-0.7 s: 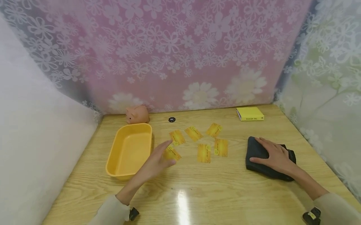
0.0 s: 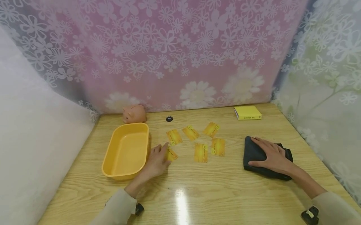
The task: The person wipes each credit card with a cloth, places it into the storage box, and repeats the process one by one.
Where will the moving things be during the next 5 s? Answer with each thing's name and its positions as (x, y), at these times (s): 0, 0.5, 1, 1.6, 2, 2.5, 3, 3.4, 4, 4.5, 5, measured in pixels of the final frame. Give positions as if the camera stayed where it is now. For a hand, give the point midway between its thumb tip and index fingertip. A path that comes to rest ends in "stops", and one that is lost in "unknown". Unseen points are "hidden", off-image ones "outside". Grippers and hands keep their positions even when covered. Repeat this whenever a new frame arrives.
dark gray cloth: (265, 159) (265, 159) (265, 159) (266, 160) (265, 161) (263, 158) (251, 152) (243, 149) (219, 149) (209, 149) (201, 148)
yellow credit card: (170, 155) (176, 155) (177, 156) (177, 156) (178, 156) (177, 153) (179, 146) (181, 137) (187, 130) (191, 128) (195, 125)
left hand: (173, 151) (176, 158) (178, 155) (177, 158) (179, 157) (182, 152) (180, 145) (182, 139) (186, 132) (189, 130) (191, 130)
right hand: (253, 150) (253, 150) (253, 150) (252, 149) (250, 151) (254, 147) (246, 140) (237, 134) (213, 136) (203, 135) (194, 135)

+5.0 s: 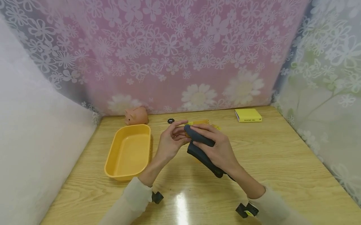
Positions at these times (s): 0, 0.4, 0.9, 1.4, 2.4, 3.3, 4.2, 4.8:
dark gray cloth: (203, 149) (202, 147) (214, 142) (224, 139) (198, 146) (214, 139) (201, 145) (199, 145)
left hand: (193, 131) (191, 130) (189, 128) (189, 128) (192, 125) (189, 123) (191, 124) (193, 124)
right hand: (197, 136) (196, 134) (210, 129) (220, 125) (194, 132) (211, 124) (197, 132) (195, 132)

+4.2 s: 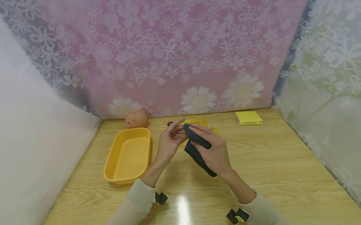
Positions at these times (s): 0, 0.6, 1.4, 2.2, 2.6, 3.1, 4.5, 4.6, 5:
dark gray cloth: (199, 148) (197, 148) (214, 141) (213, 135) (212, 133) (210, 134) (201, 135) (196, 138) (193, 140)
yellow credit card: (195, 124) (197, 124) (190, 126) (187, 123) (187, 126) (186, 126) (183, 119) (184, 120) (192, 120)
left hand: (190, 127) (191, 127) (185, 126) (182, 123) (183, 126) (182, 126) (179, 119) (180, 119) (185, 122)
right hand: (195, 135) (193, 134) (212, 126) (212, 118) (211, 116) (208, 117) (200, 120) (195, 123) (191, 127)

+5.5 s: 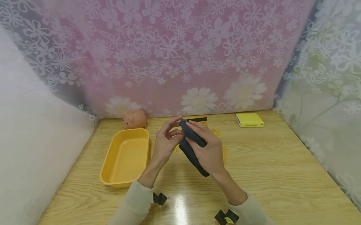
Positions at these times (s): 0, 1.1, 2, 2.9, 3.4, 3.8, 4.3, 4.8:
dark gray cloth: (193, 146) (216, 135) (192, 147) (205, 140) (213, 135) (195, 145) (191, 149) (203, 141)
yellow credit card: (195, 122) (189, 122) (192, 121) (189, 124) (188, 122) (191, 122) (195, 125) (188, 124)
right hand: (190, 132) (215, 118) (189, 133) (204, 124) (212, 119) (193, 130) (188, 134) (201, 126)

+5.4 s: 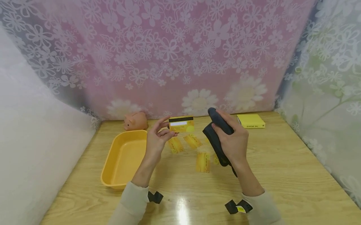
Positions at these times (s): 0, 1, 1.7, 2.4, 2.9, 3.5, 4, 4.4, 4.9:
dark gray cloth: (219, 136) (250, 145) (254, 147) (254, 147) (255, 147) (253, 147) stops
yellow credit card: (182, 124) (140, 131) (137, 147) (138, 152) stops
left hand: (176, 123) (135, 130) (133, 143) (135, 148) (136, 146) (156, 139) (188, 147) (208, 154) (211, 161)
right hand: (217, 118) (247, 127) (251, 130) (251, 129) (251, 129) (250, 129) stops

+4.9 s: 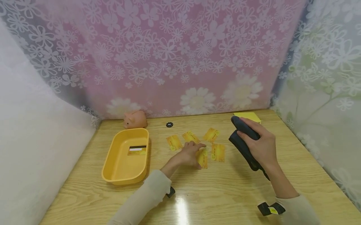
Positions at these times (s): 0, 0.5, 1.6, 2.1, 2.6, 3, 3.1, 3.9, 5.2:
dark gray cloth: (245, 142) (243, 143) (238, 143) (225, 141) (208, 144) (200, 145) (200, 145) (205, 143) (197, 144)
yellow credit card: (201, 159) (201, 161) (198, 154) (198, 136) (196, 129) (202, 124) (201, 124) (194, 124) (200, 121)
left hand: (208, 157) (204, 162) (199, 146) (196, 131) (195, 127) (194, 127) (194, 127) (191, 126) (192, 124)
right hand: (242, 125) (240, 126) (235, 127) (221, 125) (204, 130) (196, 132) (195, 132) (200, 129) (194, 130)

